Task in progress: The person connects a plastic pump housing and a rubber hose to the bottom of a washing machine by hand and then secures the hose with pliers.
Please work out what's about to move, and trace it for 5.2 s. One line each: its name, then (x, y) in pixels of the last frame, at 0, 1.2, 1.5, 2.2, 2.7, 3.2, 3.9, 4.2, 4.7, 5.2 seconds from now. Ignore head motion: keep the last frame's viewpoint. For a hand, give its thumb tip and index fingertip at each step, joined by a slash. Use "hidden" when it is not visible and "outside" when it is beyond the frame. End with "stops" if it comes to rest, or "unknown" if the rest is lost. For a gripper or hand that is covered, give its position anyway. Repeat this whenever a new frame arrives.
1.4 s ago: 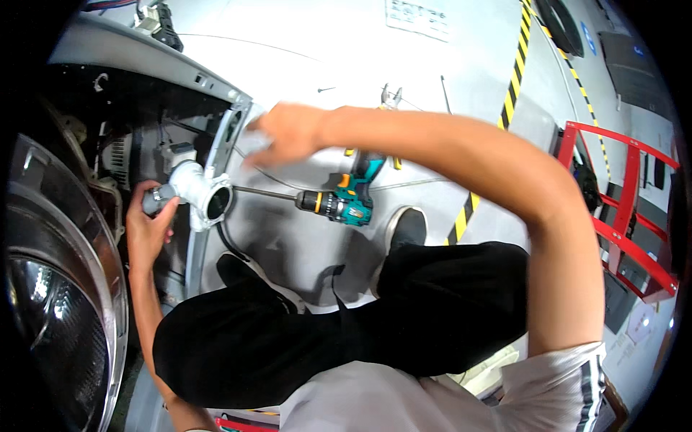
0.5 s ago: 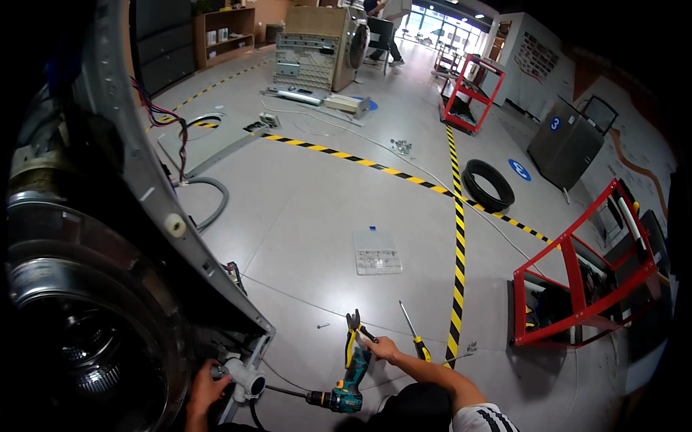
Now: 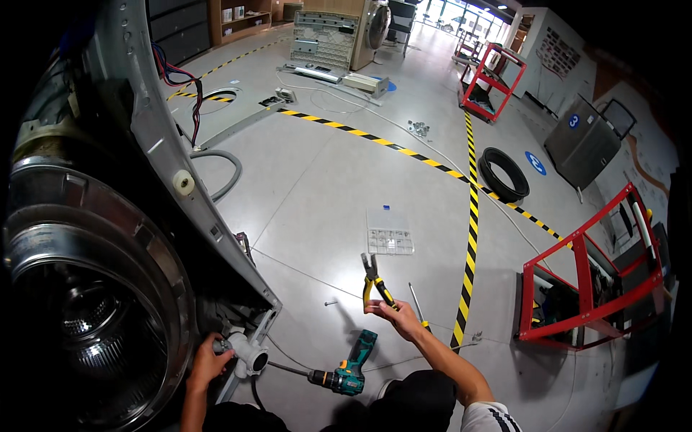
yellow and black pliers: (373, 282) (339, 365) (316, 341) (261, 353) (262, 344) (256, 348) (258, 351) (264, 352) (253, 350) (255, 340)
right hand: (378, 307)/(369, 303) (356, 375)/(360, 372) (343, 352)/(339, 357) (294, 367)/(298, 368) (296, 363)/(297, 362) (294, 370)/(289, 363) (293, 371)/(287, 367) (296, 374)/(290, 371) (291, 367)/(291, 373) (300, 358)/(291, 350)

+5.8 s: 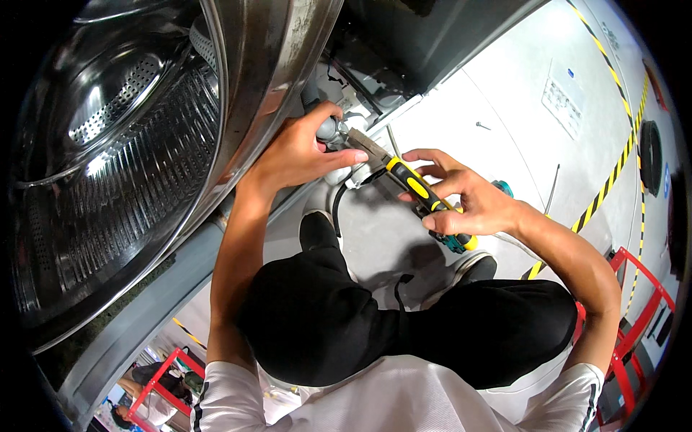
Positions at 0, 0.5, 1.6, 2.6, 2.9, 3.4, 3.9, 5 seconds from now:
yellow and black pliers: (395, 166) (398, 148) (393, 146) (392, 135) (393, 131) (391, 135) (393, 137) (396, 130)
left hand: (365, 160)/(341, 121) (364, 158)/(340, 120) (350, 164)/(338, 125) (339, 160)/(347, 115) (337, 156)/(344, 117) (339, 153)/(336, 116) (339, 148)/(342, 110) (344, 146)/(340, 114)
right hand: (432, 227)/(420, 213) (437, 206)/(415, 190) (456, 120)/(409, 161) (448, 88)/(412, 147) (442, 76)/(413, 139) (489, 74)/(449, 99) (460, 198)/(440, 112) (457, 177)/(421, 114)

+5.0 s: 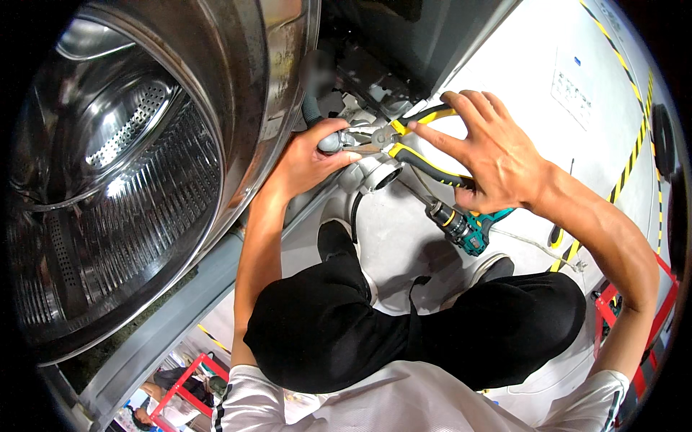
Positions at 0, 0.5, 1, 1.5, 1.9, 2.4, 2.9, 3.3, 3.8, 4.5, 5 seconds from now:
yellow and black pliers: (399, 139) (400, 139) (399, 133) (412, 159) (422, 161) (399, 147) (405, 167) (399, 155) (384, 178) (351, 178) (336, 182)
left hand: (352, 157)/(346, 125) (354, 158)/(346, 127) (361, 156)/(351, 125) (365, 158)/(354, 119) (372, 171)/(354, 122) (375, 170)/(359, 125) (373, 165)/(357, 129) (368, 160)/(354, 121) (355, 148)/(351, 115) (372, 161)/(355, 107) (371, 170)/(360, 115)
right hand: (464, 182)/(422, 121) (459, 180)/(440, 139) (469, 163)/(434, 123) (476, 186)/(468, 177) (492, 190)/(478, 187) (472, 186)/(467, 191) (458, 208)/(453, 227) (459, 180)/(461, 205) (442, 192)/(437, 221) (383, 196)/(400, 212) (383, 178)/(395, 211)

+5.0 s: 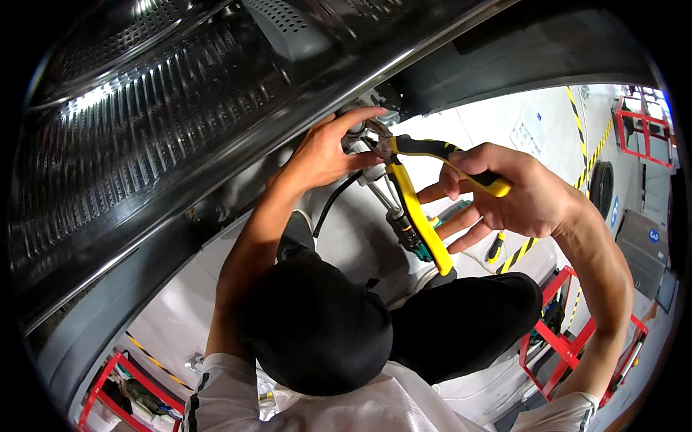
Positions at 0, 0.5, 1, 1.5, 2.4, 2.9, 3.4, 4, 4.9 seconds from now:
yellow and black pliers: (398, 156) (396, 139) (393, 135) (395, 128) (403, 120) (405, 124) (397, 119) stops
left hand: (376, 161)/(385, 109) (375, 154)/(383, 109) (376, 146)/(377, 108) (377, 148)/(370, 106) (388, 147)/(380, 104) (374, 142)/(371, 101) (371, 139)/(373, 100) (371, 141)/(380, 102) (375, 144)/(380, 102)
right hand: (462, 160)/(444, 192) (442, 101)/(446, 160) (450, 50)/(423, 145) (398, 229)/(456, 59) (420, 192)/(500, 60) (440, 166)/(491, 52) (430, 163)/(479, 37) (453, 165)/(512, 54) (426, 166)/(462, 46)

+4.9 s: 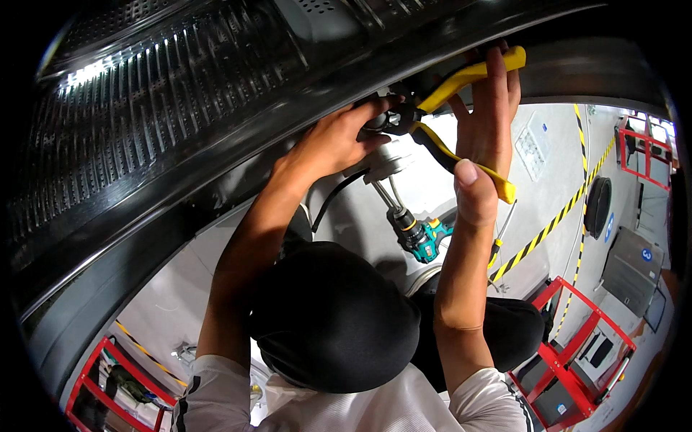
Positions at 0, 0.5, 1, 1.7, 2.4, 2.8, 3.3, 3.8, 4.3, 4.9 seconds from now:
yellow and black pliers: (422, 117) (423, 117) (420, 119) (426, 121) (434, 120) (442, 121) (433, 119) (435, 116) (426, 116) (421, 117)
left hand: (387, 140)/(397, 98) (394, 144)/(397, 102) (393, 140)/(396, 100) (376, 134)/(384, 107) (380, 140)/(387, 103) (373, 139)/(382, 102) (358, 138)/(358, 104) (352, 136)/(353, 104) stops
right hand: (452, 170)/(495, 52) (444, 170)/(501, 59) (440, 176)/(492, 57) (453, 186)/(507, 70) (479, 174)/(519, 69) (499, 170)/(516, 65) (514, 165)/(504, 59) (505, 171)/(503, 65) (509, 150)/(496, 69) (512, 143)/(509, 79)

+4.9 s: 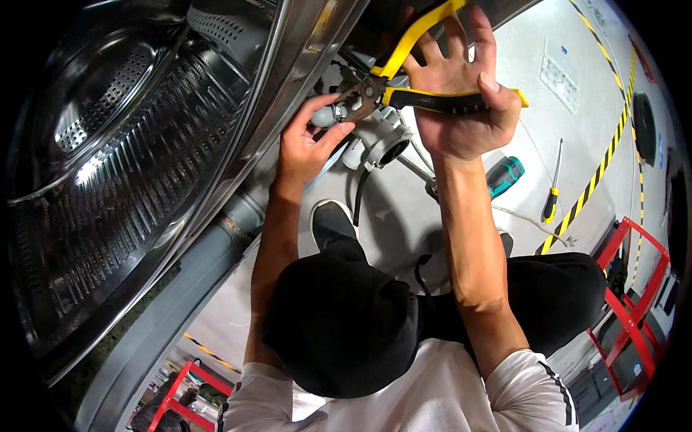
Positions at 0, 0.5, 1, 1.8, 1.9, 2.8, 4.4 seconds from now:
yellow and black pliers: (386, 84) (384, 84) (381, 86) (381, 89) (380, 92) (389, 91) (413, 107)
left hand: (349, 127)/(338, 98) (349, 125)/(338, 98) (348, 125)/(337, 95) (349, 126)/(335, 92) (351, 129)/(335, 92) (333, 127)/(306, 96) (308, 120)/(328, 101)
right hand: (496, 73)/(473, 0) (522, 74)/outside (485, 65)/outside (480, 70)/outside (479, 74)/outside (480, 72)/(477, 1) (510, 127)/(496, 68)

